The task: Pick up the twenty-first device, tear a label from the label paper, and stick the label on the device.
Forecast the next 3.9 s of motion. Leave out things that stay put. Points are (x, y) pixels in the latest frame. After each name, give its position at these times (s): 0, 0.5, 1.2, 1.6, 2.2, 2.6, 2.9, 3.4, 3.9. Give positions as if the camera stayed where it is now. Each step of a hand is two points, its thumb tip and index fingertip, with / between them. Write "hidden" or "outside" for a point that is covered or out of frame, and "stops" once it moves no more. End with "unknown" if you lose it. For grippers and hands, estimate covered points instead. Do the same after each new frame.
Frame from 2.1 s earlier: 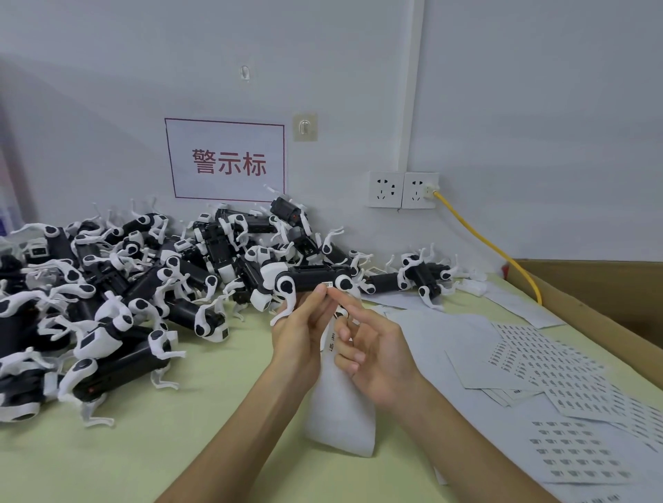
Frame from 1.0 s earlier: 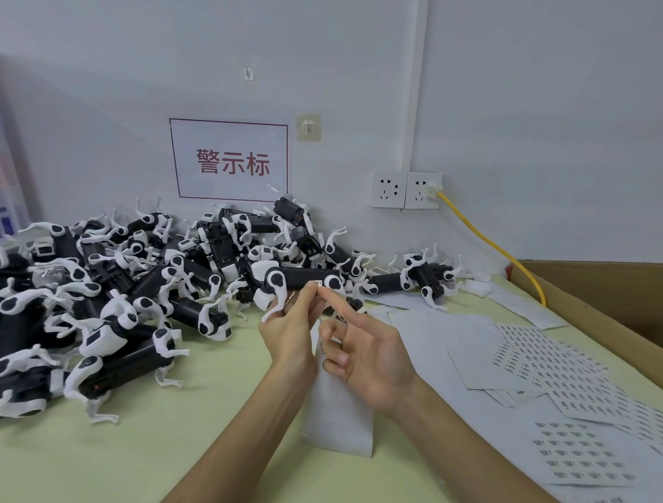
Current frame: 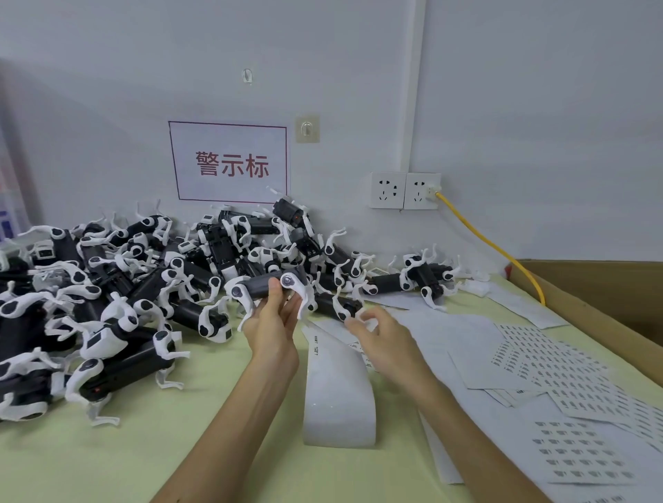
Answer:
black and white robot dog toy: (265, 286) (280, 277) (375, 306) (374, 302) (357, 290) (391, 302) (473, 264) hidden hidden
glossy white label sheet: (340, 387) (352, 381) (367, 388) stops
left hand: (278, 281)/(285, 288) (274, 274)/(294, 292) (369, 307)/(373, 331) (366, 304)/(365, 331) (356, 304)/(363, 292) (333, 307)/(338, 320) (358, 334)/(342, 333) (342, 348)/(346, 323) (337, 321)/(339, 302)
right hand: (348, 319)/(354, 323) (362, 327)/(360, 314) (378, 279)/(368, 289) (382, 276)/(366, 285) (362, 290)/(357, 281) (392, 287)/(383, 300) (484, 265)/(483, 270) (400, 297)/(394, 283) (355, 336)/(347, 316)

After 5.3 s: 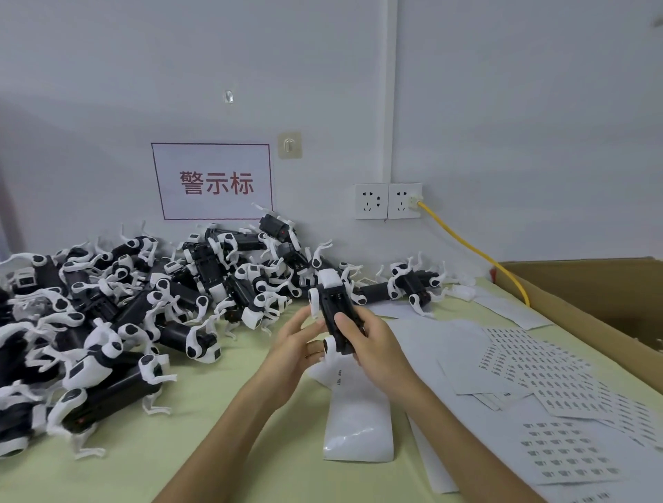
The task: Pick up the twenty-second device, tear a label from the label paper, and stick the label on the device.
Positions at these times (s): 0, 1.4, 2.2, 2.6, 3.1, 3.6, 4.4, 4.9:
black and white robot dog toy: (337, 312) (332, 320) (316, 325) (295, 319) (324, 330) (322, 328) (331, 339) (329, 335)
glossy white label sheet: (359, 404) (359, 404) (359, 404) (365, 392) (361, 352) (353, 366) (355, 367) (352, 358)
left hand: (328, 320)/(334, 306) (323, 301)/(345, 317) (306, 306)/(325, 317) (279, 295)/(310, 312) (314, 302)/(340, 313) (311, 301)/(340, 317) (326, 303)/(352, 312) (320, 306)/(349, 316)
right hand: (335, 312)/(329, 318) (324, 327)/(324, 318) (345, 349)/(363, 318) (353, 367)/(356, 325) (358, 323)/(377, 289) (344, 329)/(343, 324) (361, 327)/(356, 334) (354, 328)/(352, 332)

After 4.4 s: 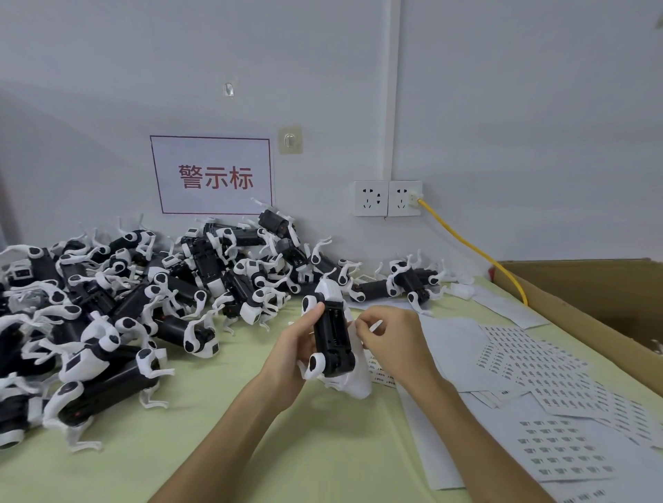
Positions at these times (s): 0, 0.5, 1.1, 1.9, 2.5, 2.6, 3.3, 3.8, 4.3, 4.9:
black and white robot dog toy: (331, 334) (330, 330) (328, 330) (323, 326) (305, 310) (306, 309) (318, 313) (341, 331) (347, 335) (297, 300)
glossy white label sheet: (354, 363) (351, 354) (353, 356) (354, 351) (358, 352) (360, 352) (357, 354) (360, 360) (368, 342) (364, 353)
left hand: (325, 299)/(352, 308) (320, 302)/(348, 312) (318, 300)/(346, 318) (312, 297)/(337, 313) (289, 282)/(326, 293) (284, 281)/(324, 291) (293, 285)/(329, 280) (337, 312)/(338, 319) (350, 323)/(355, 325) (295, 288)/(307, 294)
right hand: (360, 323)/(355, 331) (353, 325)/(351, 328) (359, 324)/(349, 331) (377, 308)/(368, 312) (358, 301)/(368, 317) (355, 303)/(363, 317) (370, 292)/(358, 311) (353, 307)/(349, 314) (359, 312)/(354, 313) (363, 299)/(354, 288)

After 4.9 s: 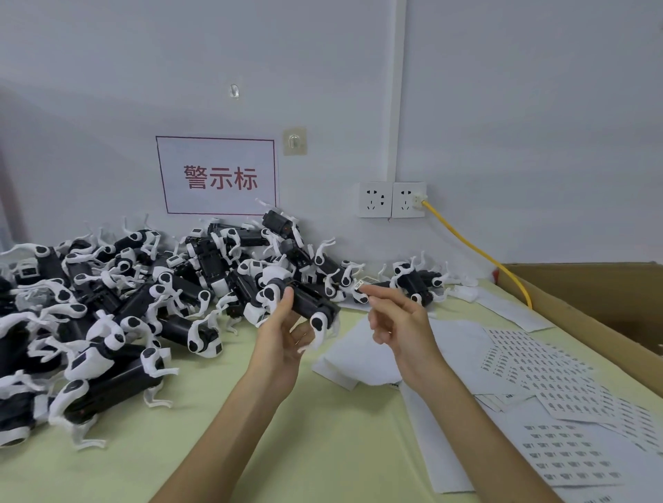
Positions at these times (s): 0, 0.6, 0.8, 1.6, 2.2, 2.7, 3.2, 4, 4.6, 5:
black and white robot dog toy: (301, 301) (295, 293) (294, 292) (295, 293) (294, 293) (293, 293) (290, 295) (263, 296) (301, 294) (343, 300)
left hand: (299, 289)/(312, 295) (299, 297)/(305, 299) (301, 295)/(308, 299) (310, 300)/(303, 298) (310, 300)/(302, 292) (312, 302)/(301, 305) (308, 304)/(295, 306) (281, 296)/(283, 300) (311, 301)/(316, 310) (323, 311)/(345, 326)
right hand: (367, 300)/(359, 289) (323, 339)/(307, 303) (321, 340)/(306, 303) (319, 343)/(302, 303) (316, 342)/(301, 302) (319, 342)/(302, 302) (317, 346)/(299, 306) (337, 322)/(317, 297) (329, 310)/(331, 299) (366, 295)/(360, 308)

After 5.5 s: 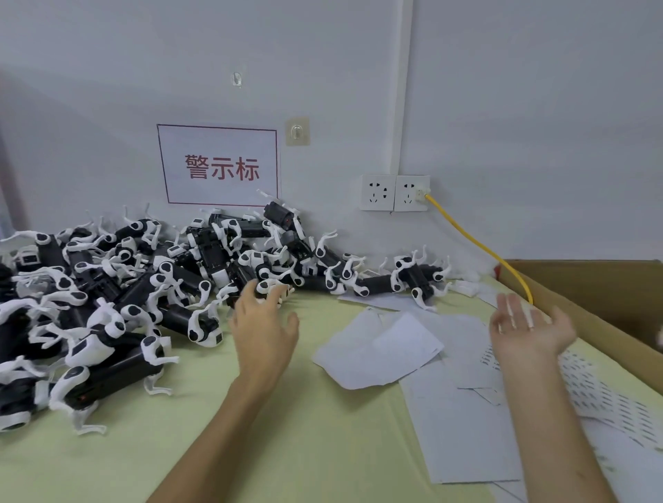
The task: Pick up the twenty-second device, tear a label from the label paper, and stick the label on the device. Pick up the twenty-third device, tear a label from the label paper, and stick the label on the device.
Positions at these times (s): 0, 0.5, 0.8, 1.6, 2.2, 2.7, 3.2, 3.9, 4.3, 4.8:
black and white robot dog toy: (243, 278) (243, 278) (248, 279) (355, 310) (371, 290) (351, 301) (412, 291) (392, 312) (385, 321) (384, 322)
glossy white label sheet: (379, 353) (379, 353) (379, 353) (379, 353) (379, 353) (379, 353) (374, 348) (312, 297) (335, 295) (346, 326)
left hand: (289, 314)/(282, 287) (279, 320)/(271, 299) (271, 308)/(271, 298) (318, 300)/(322, 292) (317, 292)/(330, 289) (343, 309)/(351, 300) (352, 363)/(361, 351) (288, 285)/(305, 285) (304, 282)/(320, 289) (338, 305)/(348, 301)
right hand: (546, 305)/(525, 303) (472, 284)/(456, 279) (439, 289)/(430, 286) (377, 290)/(349, 305) (367, 294)/(365, 296) (352, 297)/(342, 294) (414, 273)/(404, 286) (395, 307)/(396, 305) (391, 307)/(399, 304) (373, 289)/(380, 270)

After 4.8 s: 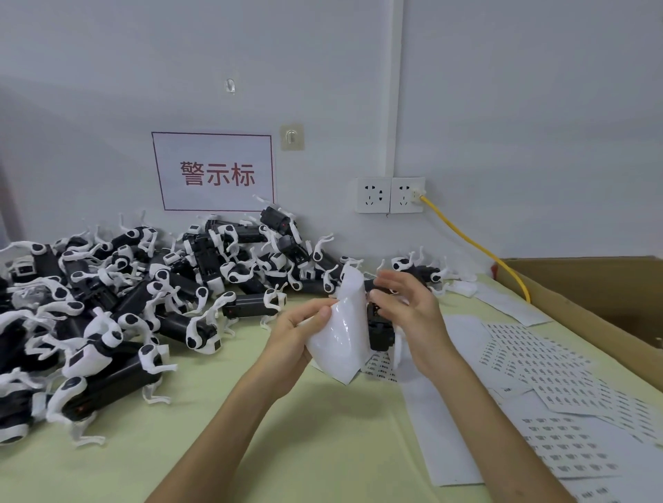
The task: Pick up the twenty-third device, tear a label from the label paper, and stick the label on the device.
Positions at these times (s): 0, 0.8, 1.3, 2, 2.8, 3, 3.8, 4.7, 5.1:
glossy white label sheet: (343, 330) (352, 356) (355, 338) (342, 353) (323, 327) (338, 336) (339, 349) (357, 325) (294, 318)
left hand: (335, 309)/(346, 305) (339, 301)/(358, 309) (339, 314)/(355, 301) (336, 319)/(345, 314) (301, 305)/(307, 301) (339, 310)/(342, 330) (337, 316)/(351, 301) (347, 347)/(366, 317) (272, 330)/(289, 298)
right hand: (370, 292)/(377, 273) (346, 312)/(350, 301) (335, 317)/(345, 300) (347, 309)/(345, 309) (347, 304)/(350, 306) (340, 309)/(351, 320) (348, 304)/(349, 298) (397, 283)/(397, 278) (381, 304)/(405, 285)

